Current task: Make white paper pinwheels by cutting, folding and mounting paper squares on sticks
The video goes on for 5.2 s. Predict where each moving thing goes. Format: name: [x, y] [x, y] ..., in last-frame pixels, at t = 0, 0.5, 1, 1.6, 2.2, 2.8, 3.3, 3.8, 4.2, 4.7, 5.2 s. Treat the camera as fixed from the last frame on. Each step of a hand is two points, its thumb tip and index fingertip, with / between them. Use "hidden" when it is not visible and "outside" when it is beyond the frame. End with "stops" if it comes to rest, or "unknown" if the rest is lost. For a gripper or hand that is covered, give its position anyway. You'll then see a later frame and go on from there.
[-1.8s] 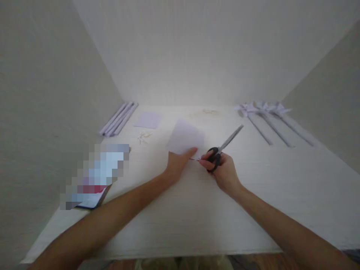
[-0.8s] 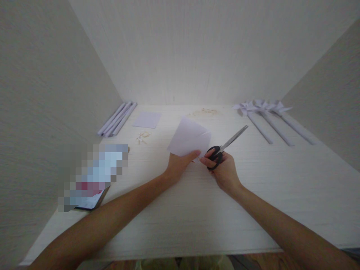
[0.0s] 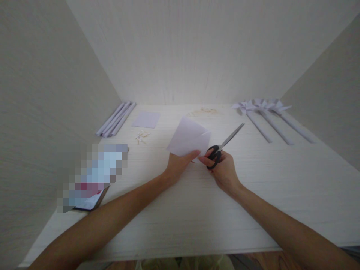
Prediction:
white paper square with diagonal slits: [188, 139] [189, 141] [170, 133] [168, 135] stops
black-handled scissors: [220, 148] [221, 148] [208, 149] [200, 163] stops
left hand: [199, 149]/[195, 143] [202, 153]/[199, 151] [185, 138]/[180, 135] [182, 137]/[178, 134] [184, 137]/[180, 136] [183, 138]/[179, 136] [183, 137]/[178, 136] [182, 138]/[181, 139] stops
right hand: [200, 157]/[206, 157] [200, 158]/[208, 158] [202, 155]/[200, 164] [196, 171]/[207, 184] [196, 172]/[209, 185] [196, 172]/[208, 184] [196, 172]/[210, 183] [196, 169]/[210, 184] stops

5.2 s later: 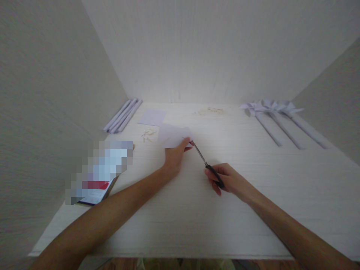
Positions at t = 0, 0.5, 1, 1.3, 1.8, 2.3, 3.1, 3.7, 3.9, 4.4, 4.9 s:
white paper square with diagonal slits: [175, 136] [174, 136] [175, 136] [174, 136] [176, 135] [193, 141] stops
black-handled scissors: [206, 164] [206, 164] [205, 164] [205, 164] [211, 154] [221, 147] stops
left hand: [190, 137]/[189, 138] [190, 137]/[188, 138] [190, 138]/[189, 139] [189, 137]/[188, 138] [191, 137]/[192, 139] [207, 152]/[206, 152] [206, 153]/[206, 152] [206, 152]/[206, 152] [207, 152]/[206, 152] [207, 153]/[207, 154] [207, 154]/[207, 157]
right hand: [201, 170]/[213, 185] [201, 169]/[213, 186] [201, 170]/[213, 185] [201, 171]/[213, 185] [207, 162]/[214, 178] [208, 157]/[209, 159] [207, 159]/[209, 159] [207, 159]/[209, 160] [207, 159]/[209, 161] [207, 159]/[209, 160] [207, 158]/[210, 164]

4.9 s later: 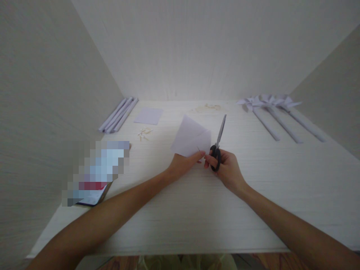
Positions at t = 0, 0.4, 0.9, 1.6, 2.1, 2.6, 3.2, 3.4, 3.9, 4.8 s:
white paper square with diagonal slits: [191, 137] [191, 137] [169, 136] [169, 134] [170, 134] [174, 134] [192, 137] [194, 135] [195, 139] [201, 145]
black-handled scissors: [217, 145] [218, 145] [212, 146] [207, 154] [207, 155] [218, 142] [225, 142] [225, 142] [227, 141] [246, 137]
left hand: [204, 151]/[204, 154] [203, 151]/[203, 151] [186, 136]/[186, 138] [185, 136]/[184, 137] [186, 136]/[185, 138] [189, 137]/[189, 140] [205, 151]/[200, 157] [205, 150]/[201, 153] [198, 141]/[196, 143] [205, 153]/[200, 147]
right hand: [204, 155]/[207, 160] [205, 154]/[206, 159] [212, 155]/[219, 158] [212, 162]/[217, 161] [212, 162]/[217, 162] [209, 151]/[214, 161] [207, 154]/[211, 154] [206, 155]/[211, 154] [207, 154]/[214, 152] [223, 141]/[228, 143]

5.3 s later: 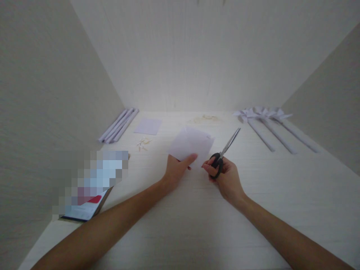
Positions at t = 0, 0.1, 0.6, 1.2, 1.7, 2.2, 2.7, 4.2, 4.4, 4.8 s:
white paper square with diagonal slits: [191, 146] [192, 148] [191, 149] [192, 149] [189, 149] [190, 148] [191, 148] [193, 148] [184, 144] [171, 142]
black-handled scissors: [222, 154] [222, 153] [221, 153] [220, 155] [220, 157] [222, 156] [223, 156] [220, 155] [219, 154] [203, 169]
left hand: [196, 154]/[192, 156] [198, 155]/[194, 156] [198, 155]/[193, 156] [199, 156]/[195, 159] [198, 156]/[194, 160] [199, 157]/[194, 163] [200, 159]/[195, 165] [203, 162]/[198, 164] [195, 152]/[191, 155] [184, 144]/[182, 143]
right hand: [203, 165]/[209, 164] [203, 166]/[209, 164] [205, 167]/[209, 165] [201, 166]/[208, 165] [200, 172]/[207, 167] [200, 170]/[208, 166] [199, 169]/[209, 166] [201, 167]/[209, 167] [200, 166]/[207, 167] [199, 178]/[207, 189]

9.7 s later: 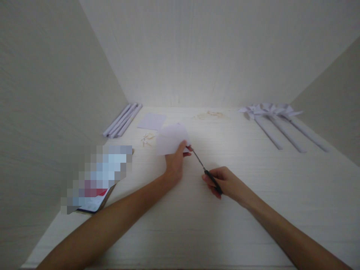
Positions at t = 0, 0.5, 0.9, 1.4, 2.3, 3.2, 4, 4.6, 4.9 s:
white paper square with diagonal slits: [172, 140] [187, 142] [197, 145] [204, 143] [198, 140] stops
black-handled scissors: [205, 170] [219, 152] [221, 151] [228, 147] [224, 150] [226, 153] [227, 150] stops
left hand: [186, 141]/[186, 142] [198, 147]/[195, 146] [207, 156]/[207, 159] [194, 144]/[192, 145] [206, 154]/[200, 157] [204, 152]/[198, 158] [208, 155]/[202, 157] stops
right hand: [199, 178]/[212, 189] [206, 161]/[206, 163] [208, 159]/[210, 166] [214, 155]/[215, 159] [207, 160]/[212, 160] [205, 165]/[212, 159] [209, 161]/[213, 157] stops

